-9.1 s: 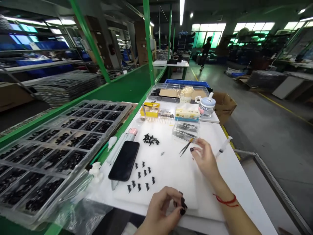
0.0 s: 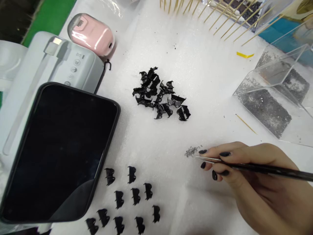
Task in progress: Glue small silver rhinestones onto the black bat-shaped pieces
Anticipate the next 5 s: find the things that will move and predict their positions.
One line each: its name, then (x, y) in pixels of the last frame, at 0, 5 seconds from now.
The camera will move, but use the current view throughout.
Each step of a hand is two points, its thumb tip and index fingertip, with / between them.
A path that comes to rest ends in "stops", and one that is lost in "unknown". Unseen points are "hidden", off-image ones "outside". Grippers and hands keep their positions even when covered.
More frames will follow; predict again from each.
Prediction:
black metal tweezers with yellow end: (271, 170) outside
right hand: (218, 166)/(226, 163) outside

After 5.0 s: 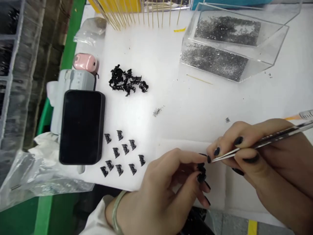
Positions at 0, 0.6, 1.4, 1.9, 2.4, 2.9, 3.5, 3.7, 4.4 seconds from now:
black metal tweezers with yellow end: hidden (281, 149) (291, 143) (292, 144) (294, 148) (296, 138) (288, 139) (287, 137) (300, 117)
black bat-shaped piece: (202, 171) (196, 167) (195, 166) (197, 166) (195, 166) (195, 166) (196, 168) (196, 168) (198, 170)
left hand: (194, 174)/(205, 167) (193, 164)/(195, 164) (191, 165)/(194, 164) (194, 165)/(197, 165) (192, 165)/(195, 164) (191, 165)/(194, 168) (189, 167)/(192, 169) (189, 166)/(193, 169) (195, 169)/(194, 165)
right hand: (236, 147)/(241, 149) (215, 163)/(230, 168) (219, 163)/(237, 176) (217, 162)/(231, 176) (220, 165)/(239, 179) (216, 161)/(238, 175) (216, 164)/(232, 172) (214, 162)/(229, 171) (225, 153)/(226, 159)

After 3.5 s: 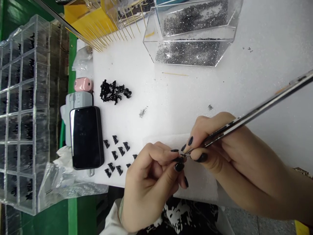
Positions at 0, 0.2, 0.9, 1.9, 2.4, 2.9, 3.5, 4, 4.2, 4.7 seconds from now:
black metal tweezers with yellow end: (254, 113) (253, 112) (252, 88) (249, 90) hidden hidden (197, 102) (196, 107) stops
black bat-shaped piece: (180, 159) (180, 160) (180, 161) (182, 161) (178, 161) (178, 165) (183, 183) (184, 202) (181, 194) (174, 185)
left hand: (176, 159)/(174, 160) (176, 159)/(174, 160) (179, 160)/(175, 156) (178, 160)/(175, 164) (180, 160)/(172, 160) (185, 164)/(173, 158) (181, 184)/(182, 173) (178, 218)/(184, 183) (176, 207)/(181, 177) (170, 191)/(172, 171)
right hand: (190, 152)/(194, 156) (188, 150)/(193, 156) (192, 139)/(195, 145) (190, 142)/(195, 151) (202, 130)/(205, 126) (210, 105)/(204, 104) (259, 86)/(224, 78) (174, 87)/(173, 76) (171, 85)/(171, 73) unknown

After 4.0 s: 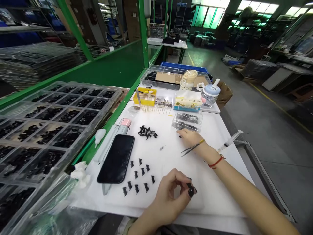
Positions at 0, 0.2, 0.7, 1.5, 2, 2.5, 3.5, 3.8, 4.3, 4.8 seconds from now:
black bat-shaped piece: (191, 189) (189, 187) (187, 180) (186, 178) stops
thin wooden toothpick: hidden hidden hidden (189, 175) (189, 174) (188, 175) (188, 168) (188, 172) stops
left hand: (191, 189)/(189, 185) (190, 186)/(187, 183) (187, 179)/(184, 176) (187, 180)/(185, 176) (188, 181)/(186, 177) (188, 179)/(186, 176) (187, 178)/(186, 174) (186, 178)/(185, 173) (186, 180)/(186, 174) (186, 180)/(188, 173)
right hand: (175, 139)/(175, 133) (174, 137)/(174, 132) (216, 160)/(211, 161) (190, 172)/(191, 178) (190, 173)/(189, 179) (188, 173)/(189, 179) (192, 167)/(191, 173) (195, 173)/(193, 175) (193, 171)/(191, 175) (193, 171)/(191, 177)

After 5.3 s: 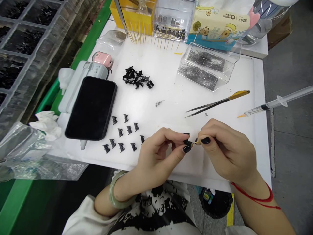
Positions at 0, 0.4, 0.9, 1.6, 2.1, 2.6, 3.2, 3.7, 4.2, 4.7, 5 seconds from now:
black bat-shaped piece: (188, 143) (188, 142) (181, 144) (182, 143) stops
thin wooden toothpick: (197, 143) (209, 139) (202, 142) (188, 143) (187, 144) (183, 143) (190, 142) (187, 140) stops
left hand: (188, 146)/(191, 141) (185, 148)/(194, 140) (178, 147)/(189, 138) (178, 144)/(185, 146) (177, 144)/(185, 144) (175, 143)/(181, 145) (178, 143)/(181, 146) (179, 143)/(183, 144) (179, 142)/(184, 144) stops
right hand: (201, 135)/(198, 146) (209, 131)/(208, 144) (208, 140)/(200, 146) (196, 148)/(187, 148) (195, 149)/(185, 150) (188, 147)/(188, 145) (196, 138)/(189, 145) (190, 137)/(188, 142) (192, 139)/(189, 143) (188, 139)/(186, 143) (188, 138)/(186, 142)

